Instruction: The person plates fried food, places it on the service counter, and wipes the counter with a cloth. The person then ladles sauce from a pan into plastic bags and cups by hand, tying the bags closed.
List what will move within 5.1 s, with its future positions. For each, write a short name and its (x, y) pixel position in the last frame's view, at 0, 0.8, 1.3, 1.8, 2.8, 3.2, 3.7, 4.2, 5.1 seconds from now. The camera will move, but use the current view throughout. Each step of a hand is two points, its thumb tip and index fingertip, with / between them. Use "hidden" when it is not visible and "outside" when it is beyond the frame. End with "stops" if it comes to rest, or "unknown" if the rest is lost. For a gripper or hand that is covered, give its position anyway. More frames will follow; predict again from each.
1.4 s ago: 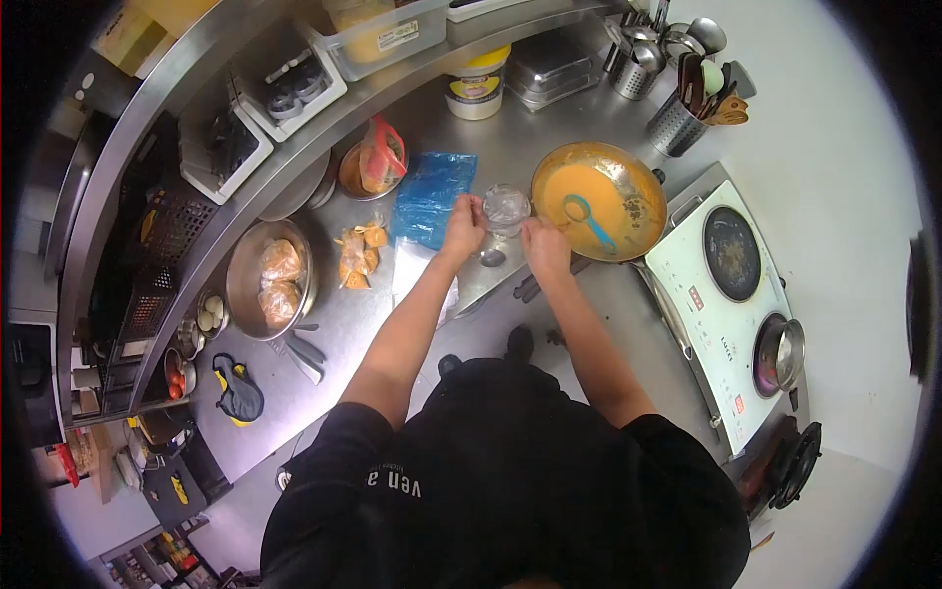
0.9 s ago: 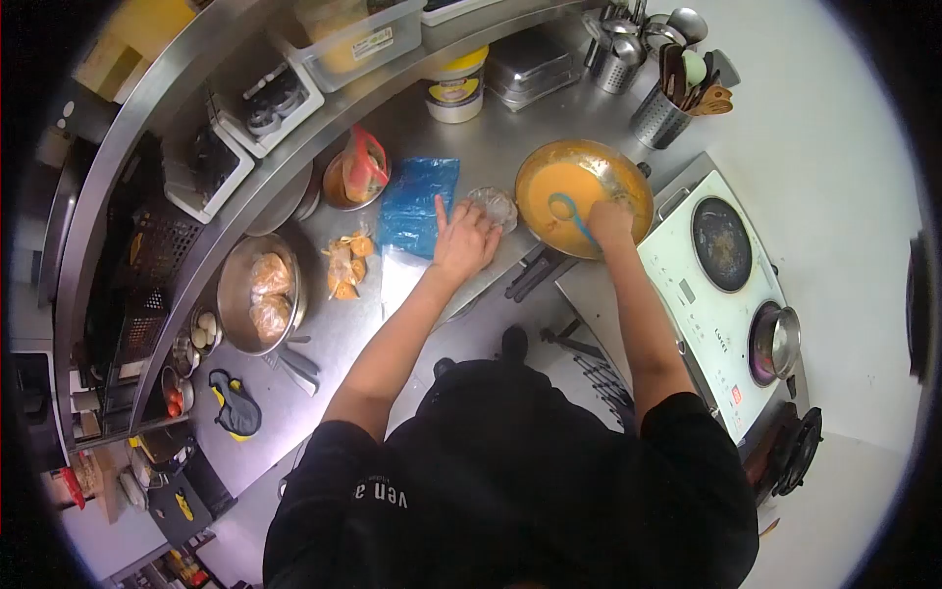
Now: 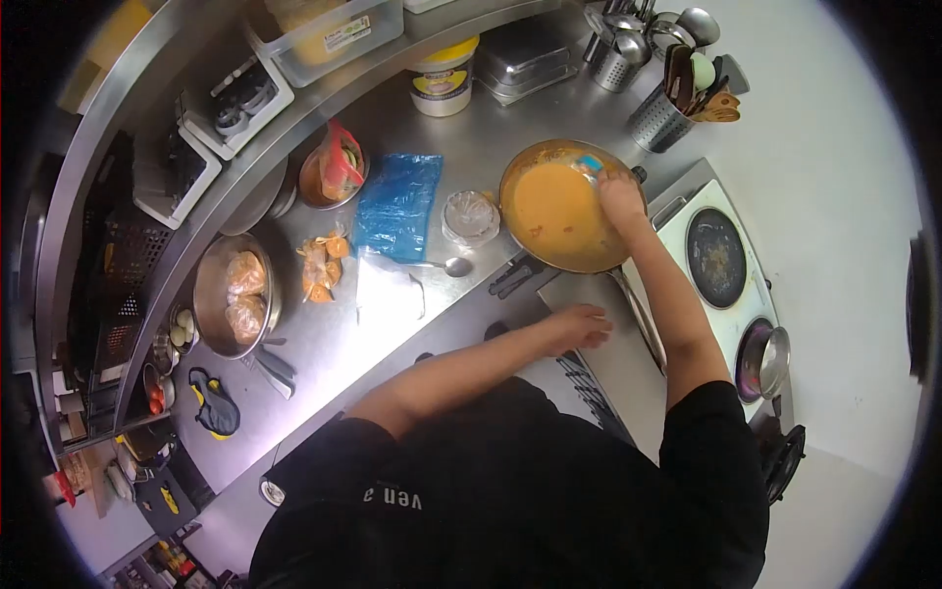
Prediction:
blue measuring scoop: (592, 168) (548, 203) (540, 229) (559, 210) (573, 180) (577, 176) (580, 183) (576, 198) (568, 216)
large pan of orange sauce: (571, 206) (567, 201) (566, 205) (556, 196) (557, 183) (591, 206) (589, 203) (580, 207) (560, 224)
left hand: (609, 324)/(612, 320) (640, 304)/(643, 302) (638, 309)/(642, 309) (627, 325)/(631, 318) (653, 288)/(648, 291) (692, 306)/(684, 308) (694, 305)/(687, 306) (656, 333)/(652, 326) (623, 376)/(621, 372)
right hand: (606, 185)/(606, 175) (565, 216)/(554, 203) (562, 233)/(550, 234) (583, 218)/(568, 216) (600, 190)/(585, 189) (605, 181)/(590, 179) (608, 193)/(593, 192) (601, 207)/(587, 206) (594, 225)/(580, 222)

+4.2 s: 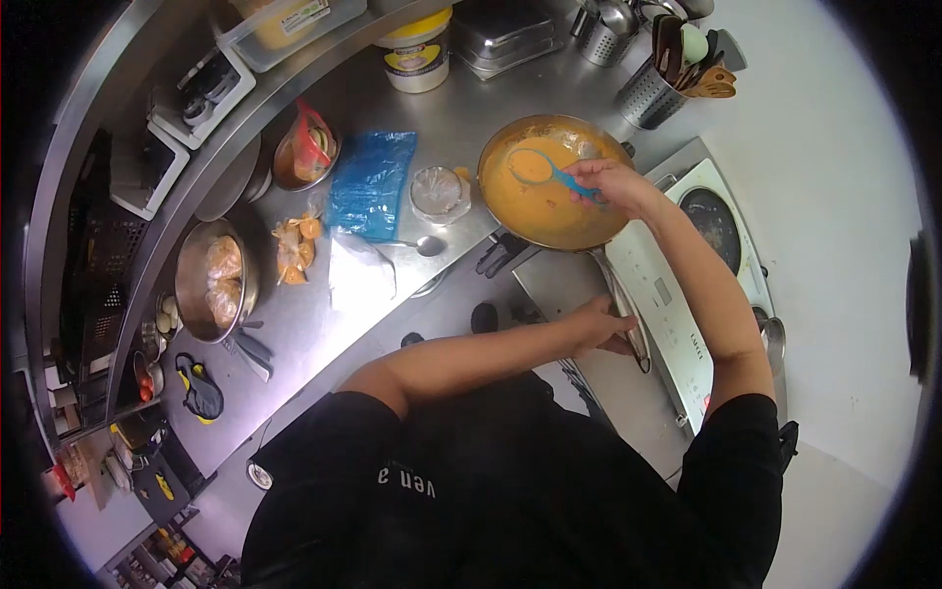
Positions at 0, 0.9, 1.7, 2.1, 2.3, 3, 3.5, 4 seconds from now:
blue measuring scoop: (549, 172) (539, 191) (454, 185) (421, 181) (424, 181) (525, 178) (473, 176) (430, 182)
large pan of orange sauce: (556, 183) (535, 200) (526, 201) stops
left hand: (636, 318)/(633, 311) (598, 364)/(598, 359) (434, 234)/(396, 170) (437, 224)/(399, 171) stops
right hand: (577, 181)/(561, 181) (568, 201)/(552, 198) (477, 199)/(474, 188) (461, 221)/(448, 193) (460, 216)/(451, 193) (540, 185)/(538, 180) (495, 194)/(491, 183) (462, 194)/(454, 179)

